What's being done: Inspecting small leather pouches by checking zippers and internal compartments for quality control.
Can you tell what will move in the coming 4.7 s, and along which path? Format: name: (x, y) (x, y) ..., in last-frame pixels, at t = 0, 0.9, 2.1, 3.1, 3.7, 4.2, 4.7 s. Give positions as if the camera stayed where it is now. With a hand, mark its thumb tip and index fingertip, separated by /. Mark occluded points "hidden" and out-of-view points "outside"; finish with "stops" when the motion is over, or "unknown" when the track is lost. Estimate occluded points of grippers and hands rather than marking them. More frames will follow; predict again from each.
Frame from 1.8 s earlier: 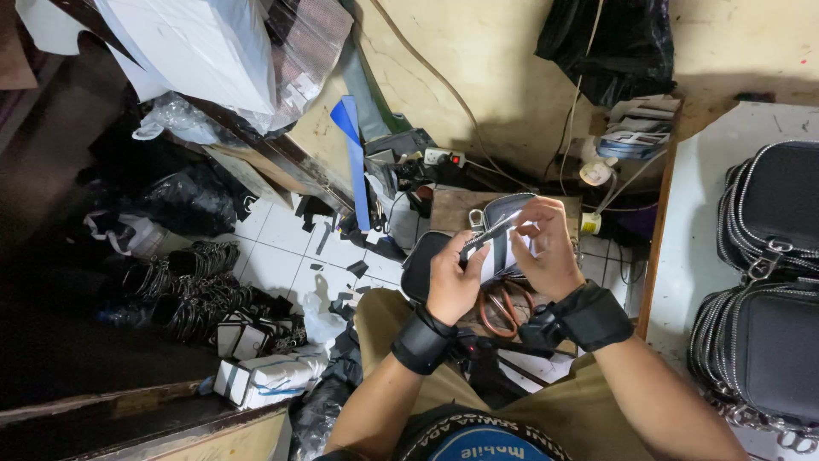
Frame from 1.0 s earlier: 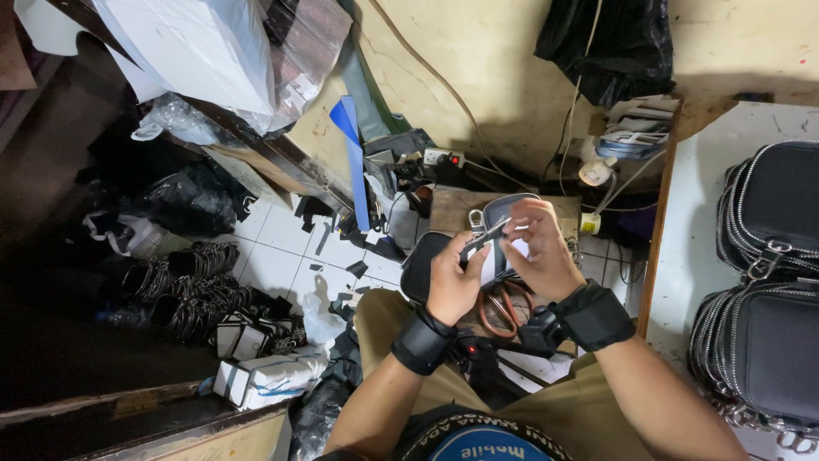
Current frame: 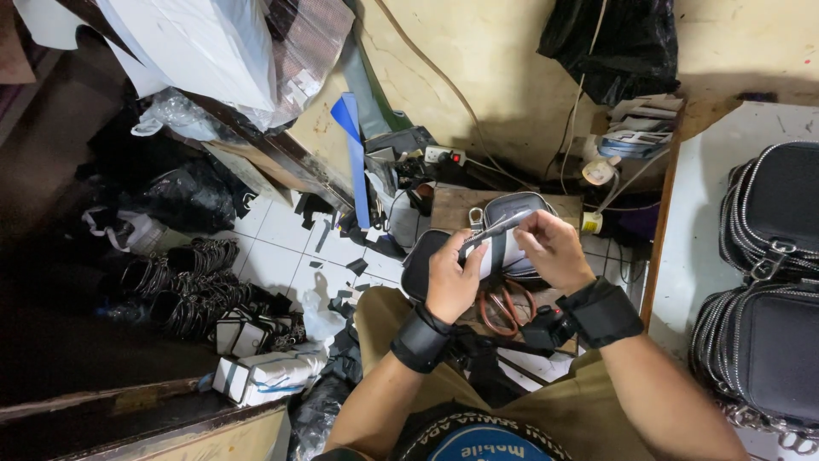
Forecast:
black leather pouch panel with white lining: (496, 241) (497, 240) (492, 259) (492, 239) stops
left hand: (483, 244)/(475, 233) (492, 247)/(483, 234) stops
right hand: (517, 232)/(518, 236) (515, 229)/(521, 228) (497, 246)/(496, 223) (499, 243)/(501, 234) stops

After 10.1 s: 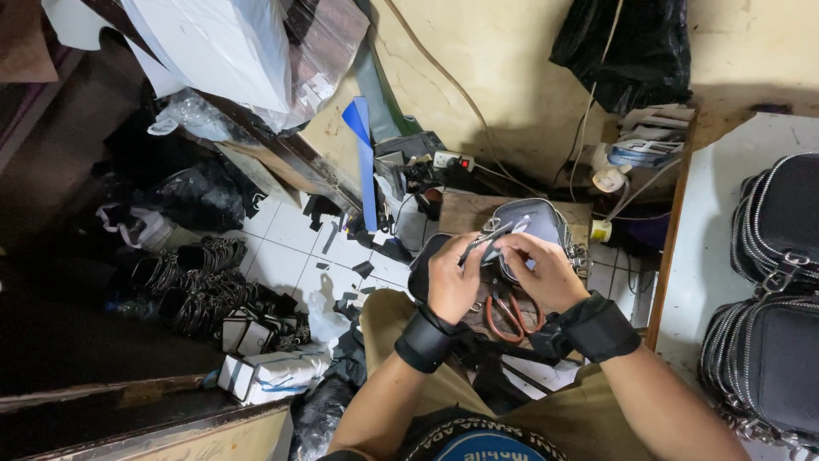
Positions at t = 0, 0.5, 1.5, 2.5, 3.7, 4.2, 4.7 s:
black leather pouch panel with white lining: (494, 241) (501, 233) (497, 206) (414, 208) (399, 213) (415, 214) (420, 218)
orange-handled scissors: (509, 309) (509, 309) (509, 309) (500, 302) (498, 281) (488, 277) (500, 278)
left hand: (482, 244)/(484, 239) (488, 248)/(493, 236) (508, 234)/(496, 215) (427, 229)/(419, 222) (415, 237)/(407, 234) (432, 238)/(423, 231) (435, 241)/(422, 230)
right hand: (508, 252)/(496, 246) (527, 235)/(521, 218) (515, 237)/(517, 229) (503, 310)/(497, 298) (512, 307)/(507, 272) (503, 294)/(496, 261) (512, 300)/(504, 262)

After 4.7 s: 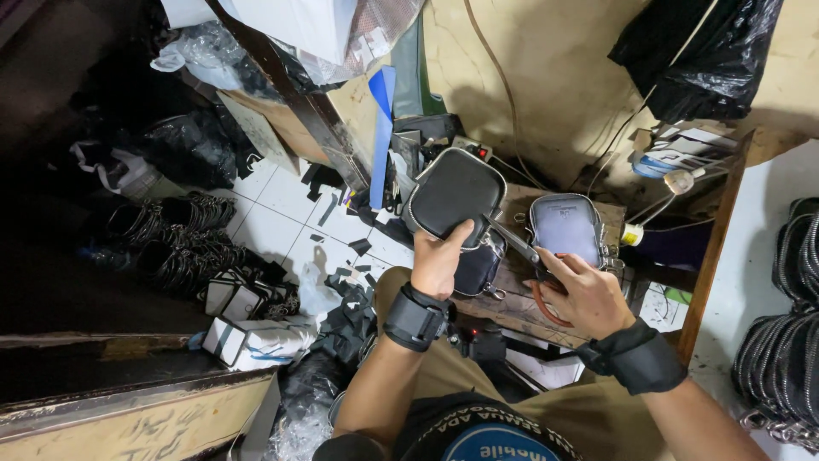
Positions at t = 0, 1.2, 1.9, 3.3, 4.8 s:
black leather pouch panel with white lining: (457, 197) (512, 212) (562, 223) (584, 211) (584, 211)
black leather pouch panel with white lining: (473, 268) (473, 268) hidden (555, 249) (547, 255)
orange-handled scissors: (537, 266) (533, 306) stops
left hand: (476, 221)/(462, 209) (506, 235)/(504, 220) (580, 286)/(551, 179) (552, 217)/(560, 209) (550, 224)/(547, 220)
right hand: (541, 290)/(539, 251) (567, 233)/(565, 237) (590, 209)/(587, 205) (564, 226)/(577, 205) (564, 233)/(562, 230)

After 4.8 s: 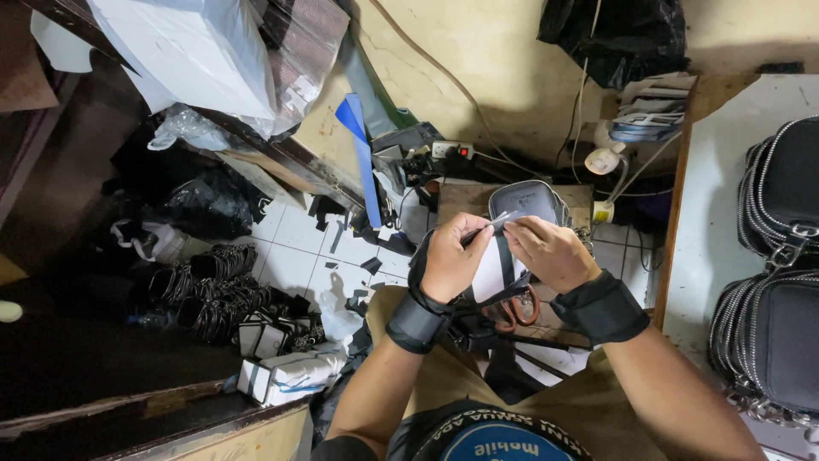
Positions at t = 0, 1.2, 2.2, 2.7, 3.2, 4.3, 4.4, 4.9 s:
right hand: (512, 233)/(509, 231) (513, 229)/(512, 225) (518, 229)/(518, 228) (507, 235)/(507, 231) (527, 223)/(522, 224) (515, 232)/(513, 224) stops

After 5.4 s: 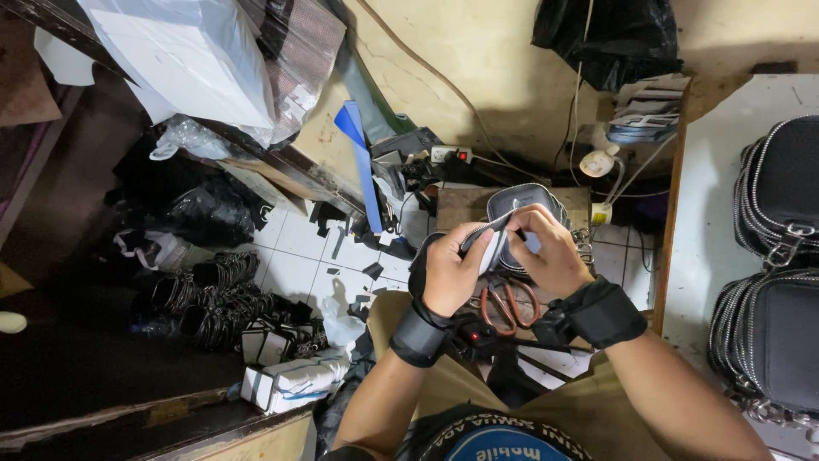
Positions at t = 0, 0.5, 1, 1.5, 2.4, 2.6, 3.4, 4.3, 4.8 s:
black leather pouch panel with white lining: (489, 246) (490, 240) (490, 241) (491, 245) (496, 255) (496, 257) (496, 238) (474, 211) (476, 210)
left hand: (489, 232)/(492, 225) (492, 232)/(495, 226) (493, 232)/(496, 227) (494, 233)/(497, 228) (494, 228)/(496, 224) (494, 231)/(497, 228) (479, 226)/(477, 218) (467, 240)/(487, 223) (469, 227)/(470, 218)
right hand: (510, 236)/(510, 230) (509, 235)/(511, 223) (505, 237)/(516, 224) (506, 231)/(513, 229) (506, 229)/(510, 225) (507, 229)/(512, 226) (520, 220)/(525, 201) (518, 234)/(520, 227) (527, 214)/(530, 201)

